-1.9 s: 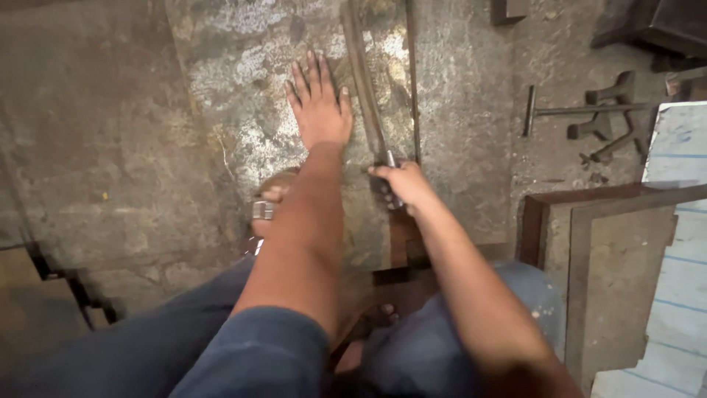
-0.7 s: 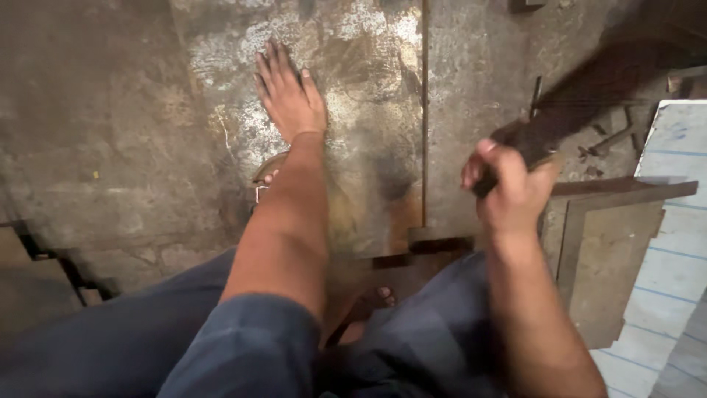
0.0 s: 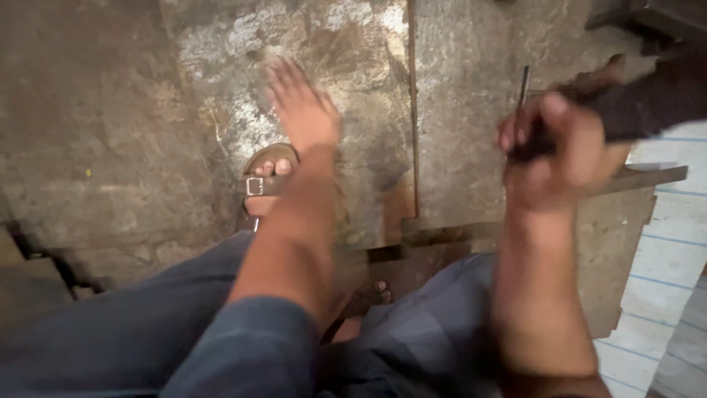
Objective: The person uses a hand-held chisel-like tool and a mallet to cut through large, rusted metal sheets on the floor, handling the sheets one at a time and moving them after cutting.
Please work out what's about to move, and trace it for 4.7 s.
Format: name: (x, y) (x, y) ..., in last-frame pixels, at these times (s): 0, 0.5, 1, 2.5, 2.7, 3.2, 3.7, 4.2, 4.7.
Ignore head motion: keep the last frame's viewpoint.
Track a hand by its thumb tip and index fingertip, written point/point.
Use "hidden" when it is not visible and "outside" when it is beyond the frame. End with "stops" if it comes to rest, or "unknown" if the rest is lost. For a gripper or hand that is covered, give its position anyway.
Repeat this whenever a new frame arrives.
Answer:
long flat metal striking bar: (646, 105) (385, 79) (476, 66) (461, 70) (441, 65) (411, 48) (430, 27) (438, 12) outside
left hand: (318, 89)/(286, 59) (319, 106)/(292, 73) (322, 101)/(295, 70) (319, 100)/(293, 71) (324, 99)/(298, 70) (324, 104)/(301, 70) (317, 97)/(289, 65) (317, 103)/(289, 72) (319, 103)/(293, 73)
right hand: (548, 113)/(537, 121) (369, 174)/(378, 174) (450, 123)/(479, 116) (442, 109)/(450, 117) (435, 125)/(447, 130) (420, 109)/(437, 113) (437, 83)/(457, 86) (437, 39)/(459, 38) outside

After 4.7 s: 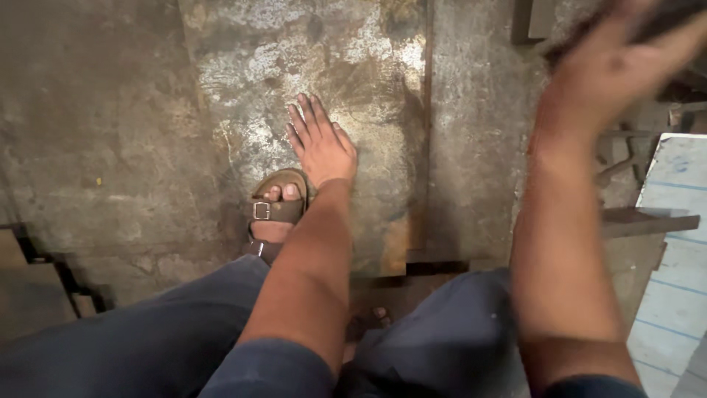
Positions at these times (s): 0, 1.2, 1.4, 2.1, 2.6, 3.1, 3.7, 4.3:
long flat metal striking bar: (663, 20) (403, 114) (406, 116) (382, 136) (379, 141) (379, 248) (379, 264) (493, 277)
left hand: (335, 127)/(311, 97) (328, 129)/(301, 98) (340, 125)/(311, 96) (280, 215)/(274, 178) (313, 243)/(262, 184) (320, 249)/(277, 191) (342, 299)/(332, 248) (360, 220)/(334, 184)
right hand: (611, 21)/(660, 3) (415, 181)/(429, 171) (426, 191)/(441, 183) (371, 212)/(392, 200) (363, 214)/(388, 204) (380, 317)/(389, 305) (379, 322)/(398, 308) (457, 314)/(463, 309)

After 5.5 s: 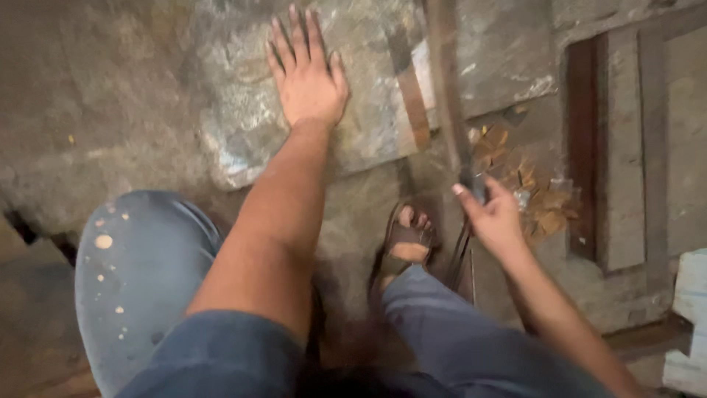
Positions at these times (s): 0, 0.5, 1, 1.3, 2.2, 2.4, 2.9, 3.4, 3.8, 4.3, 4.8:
long flat metal striking bar: (451, 99) (488, 83) (657, 70) (497, 57) (635, 38) (513, 31) (617, 30) (446, 85) (633, 139) (602, 133) (506, 116)
left hand: (334, 53)/(303, 8) (333, 56)/(304, 12) (334, 54)/(304, 9) (334, 56)/(305, 10) (333, 57)/(305, 12) (328, 55)/(301, 9) (330, 55)/(301, 9) (334, 53)/(305, 9) (330, 55)/(305, 22) (335, 57)/(314, 36) (331, 57)/(308, 33)
right hand: (459, 191)/(464, 184) (469, 138)/(487, 142) (606, 91)/(598, 104) (490, 135)/(492, 148) (576, 71)/(571, 88) (497, 57)/(500, 73) (575, 54)/(575, 50) (452, 169)/(458, 174) (559, 165)/(598, 142) (558, 200)/(553, 212) (470, 202)/(476, 203)

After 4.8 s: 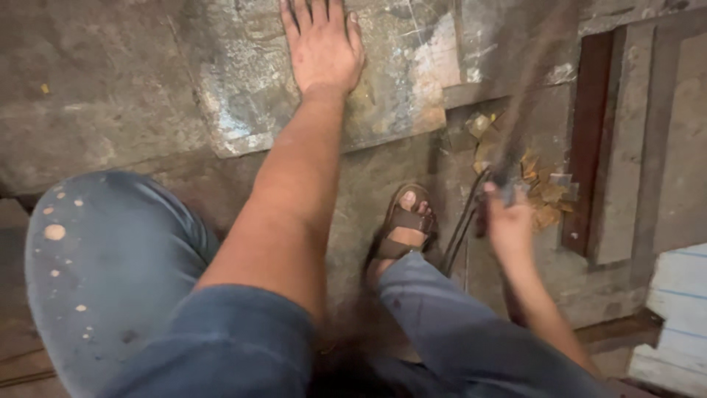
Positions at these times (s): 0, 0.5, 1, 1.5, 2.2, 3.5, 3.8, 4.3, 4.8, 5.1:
long flat metal striking bar: (525, 99) (664, 227) (433, 178) (458, 199) (452, 200) outside (495, 30) (499, 62) outside outside
left hand: (353, 16)/outside (356, 17)/outside (354, 15)/outside (447, 84)/(475, 43) (446, 29)/outside (381, 4)/outside (377, 11)/outside (381, 10)/outside (377, 5)/outside (382, 6)/outside
right hand: (480, 186)/(484, 189) (553, 200)/(582, 190) (439, 246)/(441, 244) (441, 259)/(447, 254) (443, 259)/(448, 259) (541, 123)/(551, 131) (504, 150)/(519, 148) (496, 140)/(501, 157) (567, 3)/(619, 6) (519, 25)/(526, 44)

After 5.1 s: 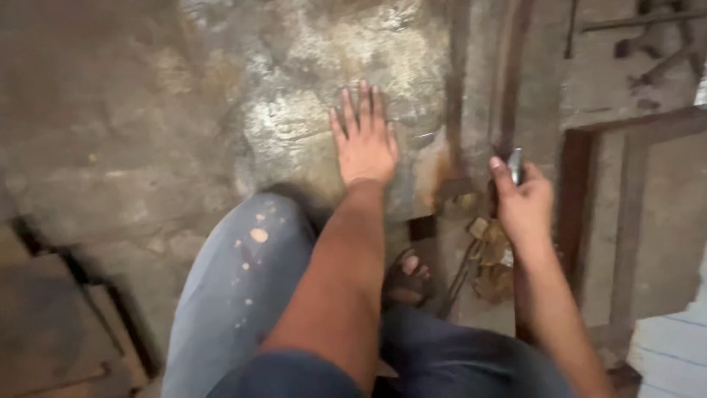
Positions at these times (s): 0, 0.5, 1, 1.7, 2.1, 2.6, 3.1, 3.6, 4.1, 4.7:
long flat metal striking bar: (509, 77) (463, 69) (660, 93) (675, 71) (519, 15) outside outside outside outside outside
right hand: (500, 163)/(506, 172) (475, 135)/(500, 133) (661, 93)/(642, 93) (689, 52)/(648, 61) (512, 77)/(509, 105) (480, 51)/(527, 35) outside (570, 2)/(565, 15) (453, 25)/(472, 30) outside

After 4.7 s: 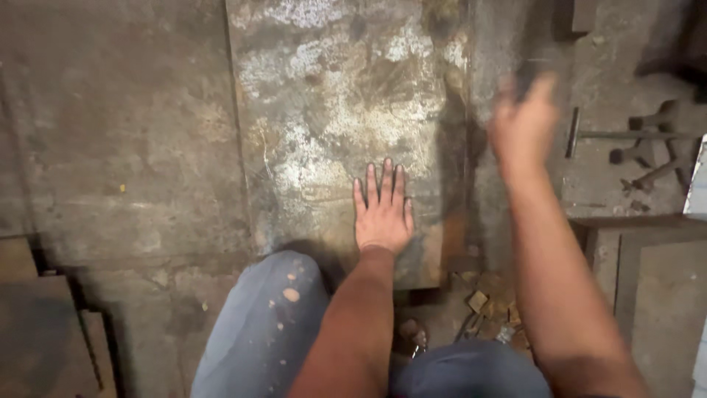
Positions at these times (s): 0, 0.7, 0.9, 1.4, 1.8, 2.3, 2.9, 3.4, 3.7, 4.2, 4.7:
long flat metal striking bar: (532, 50) (445, 223) (446, 245) (443, 239) (444, 241) (461, 215) outside outside outside (481, 129) (649, 257)
left hand: (408, 202)/(398, 166) (416, 210)/(398, 174) (424, 214)/(402, 177) (421, 215)/(398, 178) (419, 214)/(396, 177) (413, 209)/(398, 173) (414, 209)/(398, 173) (415, 203)/(400, 166) (415, 200)/(401, 163) (414, 204)/(399, 167) (413, 209)/(399, 172)
right hand: (515, 83)/(555, 77) (454, 303)/(469, 291) (441, 334)/(452, 323) (444, 324)/(441, 320) (482, 319)/(452, 309) (457, 284)/(459, 279) outside outside (468, 22)/(496, 20) (500, 198)/(510, 195) (582, 297)/(597, 281)

